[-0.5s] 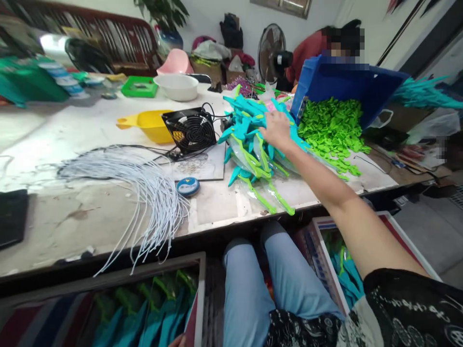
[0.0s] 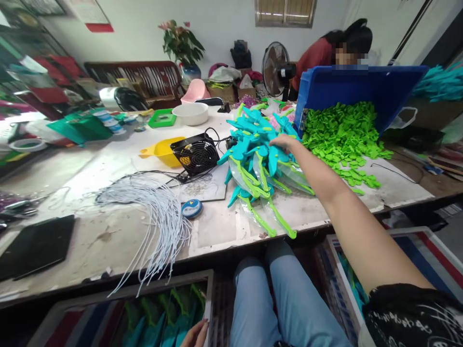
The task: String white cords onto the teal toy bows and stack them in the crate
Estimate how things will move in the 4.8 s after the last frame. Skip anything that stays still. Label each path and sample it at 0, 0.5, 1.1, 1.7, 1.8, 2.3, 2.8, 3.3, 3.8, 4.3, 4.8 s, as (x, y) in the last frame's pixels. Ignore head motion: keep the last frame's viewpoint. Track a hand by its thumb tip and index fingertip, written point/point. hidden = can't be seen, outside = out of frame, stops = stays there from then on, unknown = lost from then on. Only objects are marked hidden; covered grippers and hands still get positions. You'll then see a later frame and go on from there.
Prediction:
teal and green toy bow: hidden (271, 116) (298, 282) (268, 306) (267, 312) (270, 297) (269, 300) (264, 315) (272, 314) (267, 304) (262, 303)
teal and green toy bow: hidden (282, 119) (276, 287) (277, 317) (284, 335) outside outside outside outside outside outside
white cord: hidden hidden hidden hidden hidden hidden (148, 246) (174, 262) (263, 257) (278, 251) (418, 323)
white cord: hidden hidden hidden hidden hidden hidden (149, 252) (175, 271) (263, 258) (277, 249) (383, 282)

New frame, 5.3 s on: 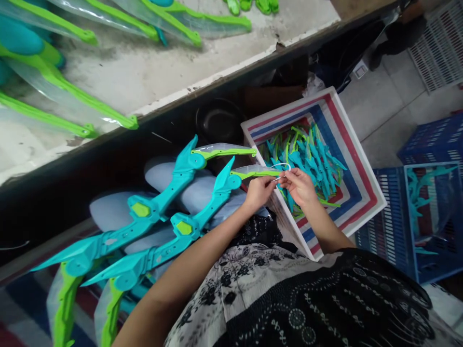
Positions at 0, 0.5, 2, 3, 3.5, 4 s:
white cord: (279, 175) (284, 183) (286, 178) (248, 201) (212, 224) (212, 224)
white cord: (279, 165) (284, 169) (281, 166) (276, 163) (275, 145) (257, 135)
left hand: (277, 182)/(279, 181) (287, 186)/(282, 190) (289, 179)/(287, 179) (217, 225)/(214, 242) (148, 290)/(157, 286) (231, 155)/(235, 157)
right hand: (285, 172)/(288, 174) (282, 177)/(286, 179) (287, 173)/(286, 175) (285, 171)/(283, 169) (283, 149)/(284, 141) (257, 145)/(253, 138)

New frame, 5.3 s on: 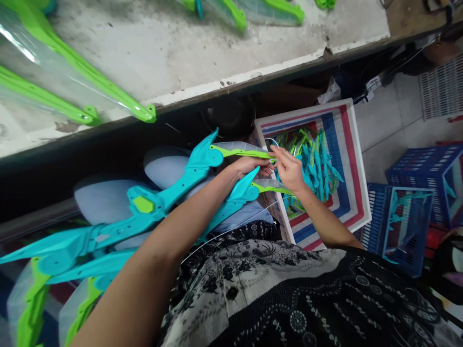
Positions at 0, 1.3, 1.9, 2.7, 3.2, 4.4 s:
teal and green toy bow: (145, 209) (145, 208) (145, 208) (146, 208) (164, 197) (182, 188)
white cord: (274, 147) (277, 158) (279, 152) (266, 162) (161, 191) (65, 321)
left hand: (272, 163)/(273, 166) (272, 160)/(272, 163) (272, 161)/(274, 163) (273, 162)/(270, 163) (74, 231)/(92, 229) outside
right hand: (278, 159)/(267, 145) (280, 159)/(273, 145) (281, 157)/(276, 137) (265, 156)/(257, 143) (263, 147)/(259, 144) (146, 218)/(115, 211)

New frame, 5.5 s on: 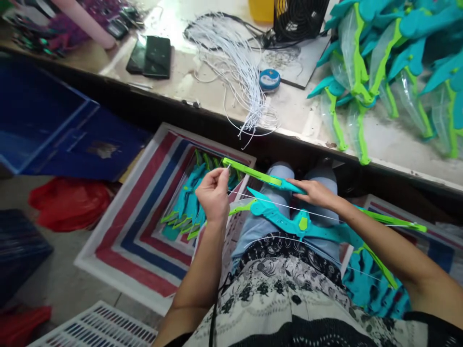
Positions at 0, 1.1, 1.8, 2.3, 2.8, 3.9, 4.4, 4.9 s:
teal and green toy bow: (307, 195) (309, 200) (292, 199) (302, 204) (305, 202) (313, 202) (320, 205) (319, 203)
white cord: (307, 212) (296, 206) (274, 197) (308, 216) (310, 216) (322, 213) (328, 214) (315, 209)
left hand: (227, 170)/(225, 170) (233, 168)/(227, 164) (223, 175)/(224, 173) (220, 173)/(219, 172) (219, 170)/(218, 171) (231, 168)/(231, 171) (233, 173)/(235, 171) (234, 178)/(235, 180)
right hand: (294, 195)/(284, 179) (232, 165)/(226, 164) (238, 147)/(239, 154) (220, 185)/(220, 191) (221, 166)/(214, 168) (232, 162)/(231, 166) (235, 172)/(225, 169) (253, 176)/(252, 181)

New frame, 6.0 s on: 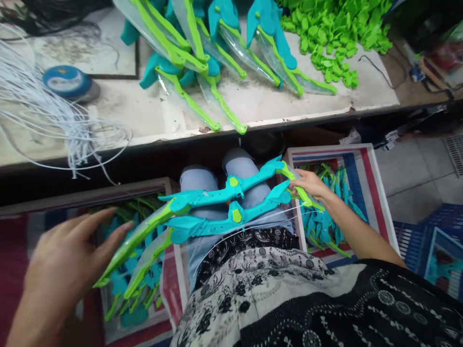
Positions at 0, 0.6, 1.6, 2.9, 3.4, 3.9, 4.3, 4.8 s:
teal and green toy bow: (234, 186) (240, 213) (235, 234) (245, 209) (241, 235) (239, 218) (232, 215) (228, 206)
white cord: hidden (249, 253) (284, 243) (273, 240) (289, 244) (285, 241) (254, 251) (262, 246)
left hand: (128, 223)/(124, 217) (310, 165)/(302, 172) (299, 188)/(289, 185) (294, 155)/(293, 160) (306, 193)/(294, 187) (314, 203)/(299, 179) (304, 179)/(292, 157) (282, 185)/(271, 162)
right hand: (287, 181)/(288, 176) (314, 196)/(310, 177) (320, 197)/(302, 175) (314, 173)/(306, 153) (331, 198)/(308, 176) (322, 189)/(307, 178) (318, 179)/(308, 170) (299, 172)/(296, 160)

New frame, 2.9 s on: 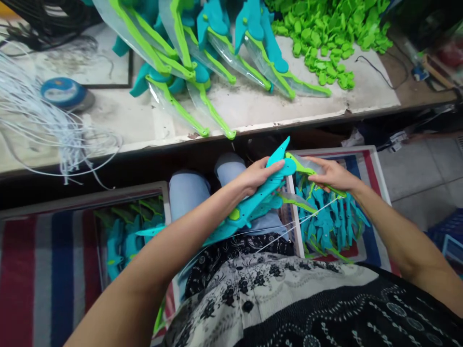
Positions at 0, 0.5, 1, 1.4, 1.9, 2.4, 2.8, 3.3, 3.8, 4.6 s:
teal and green toy bow: (234, 216) (222, 245) (224, 225) (217, 222) (216, 213) (151, 222) (69, 188) (127, 179) (181, 192) (183, 191)
teal and green toy bow: (245, 220) (245, 220) (245, 220) (245, 220) (245, 220) (245, 220) (245, 220) (217, 231) (219, 226) (219, 226)
white cord: (260, 249) (273, 255) (272, 250) (238, 261) (249, 255) (242, 213) (235, 171) (199, 170) (175, 169) (178, 163)
left hand: (284, 160)/(283, 165) (291, 201)/(282, 194) (301, 212)/(289, 185) (291, 185)/(282, 162) (271, 191)/(261, 167) (237, 219)/(245, 181) (220, 181)/(221, 150) (216, 164)/(230, 139) (219, 196)/(235, 181) (218, 182)/(223, 170)
right hand: (305, 178)/(299, 157) (320, 206)/(299, 182) (314, 195)/(298, 183) (309, 185)/(300, 175) (289, 178)/(288, 165) (290, 201)/(284, 187) (265, 167)/(268, 161) (217, 243)/(204, 228) (269, 190)/(263, 175) (251, 201)/(243, 170)

